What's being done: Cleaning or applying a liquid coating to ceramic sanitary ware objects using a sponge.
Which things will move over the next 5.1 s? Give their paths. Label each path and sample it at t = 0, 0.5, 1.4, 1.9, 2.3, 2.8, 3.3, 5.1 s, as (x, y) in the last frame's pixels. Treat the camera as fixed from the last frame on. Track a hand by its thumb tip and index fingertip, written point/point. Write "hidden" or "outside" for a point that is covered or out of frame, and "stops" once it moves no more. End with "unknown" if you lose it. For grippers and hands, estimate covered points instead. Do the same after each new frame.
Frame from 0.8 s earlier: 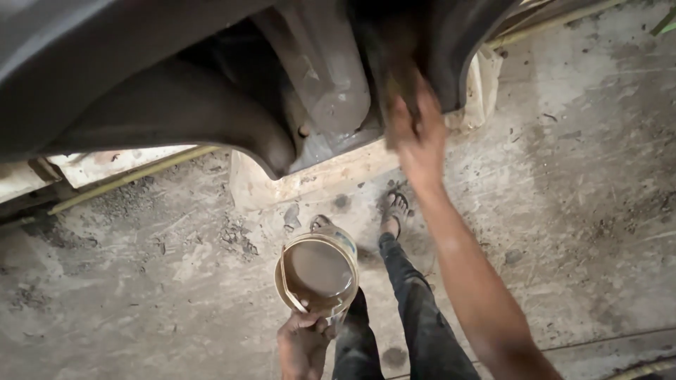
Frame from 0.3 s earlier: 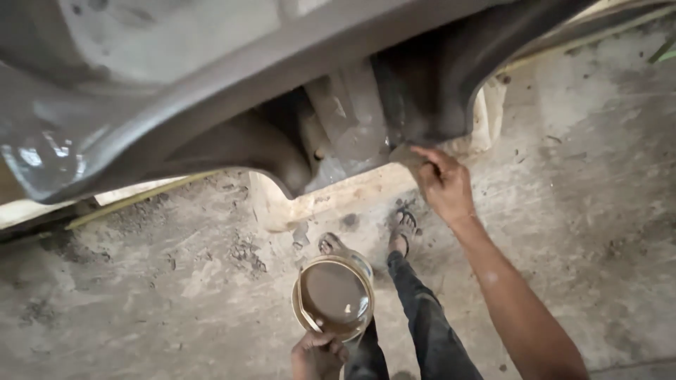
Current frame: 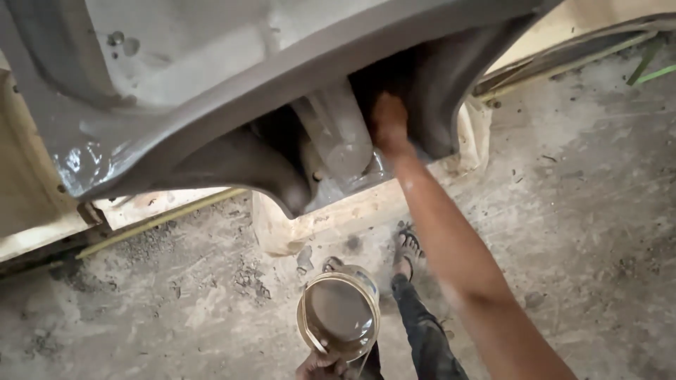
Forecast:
small cream plastic bucket: (338, 315) (331, 304) (307, 304) (315, 301) (317, 299) (314, 294) (320, 288) hidden
olive-brown rectangular sponge: (401, 166) (386, 159) (392, 191) (376, 96) (382, 101) (385, 124) (396, 182) (390, 36)
left hand: (333, 356)/(332, 335) (322, 343)/(319, 327) (305, 339)/(303, 327) (308, 341)/(307, 324) (313, 336)/(312, 320) (309, 331)/(309, 316) (319, 323)/(318, 308) unknown
right hand: (381, 107)/(381, 100) (381, 165)/(383, 141) (412, 183)/(393, 171) (371, 121)/(369, 103) (366, 124)/(370, 112) (386, 152)/(376, 130) (398, 191)/(401, 168) (421, 31)/(441, 20)

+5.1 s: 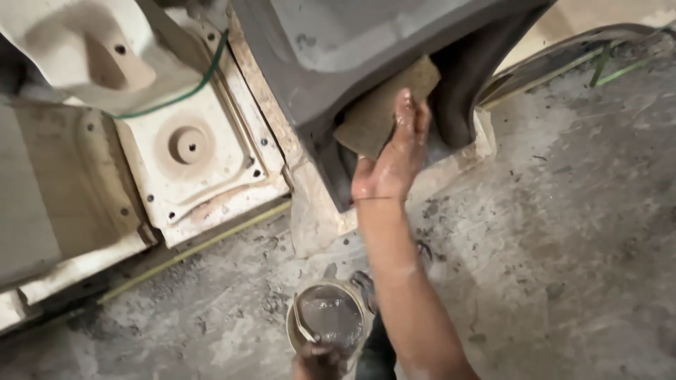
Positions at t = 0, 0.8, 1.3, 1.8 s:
olive-brown rectangular sponge: (386, 108) (401, 155) (435, 165) (414, 83)
right hand: (408, 102)/(415, 94) (406, 190)/(406, 141) (438, 166)/(452, 132) (387, 91)/(402, 72)

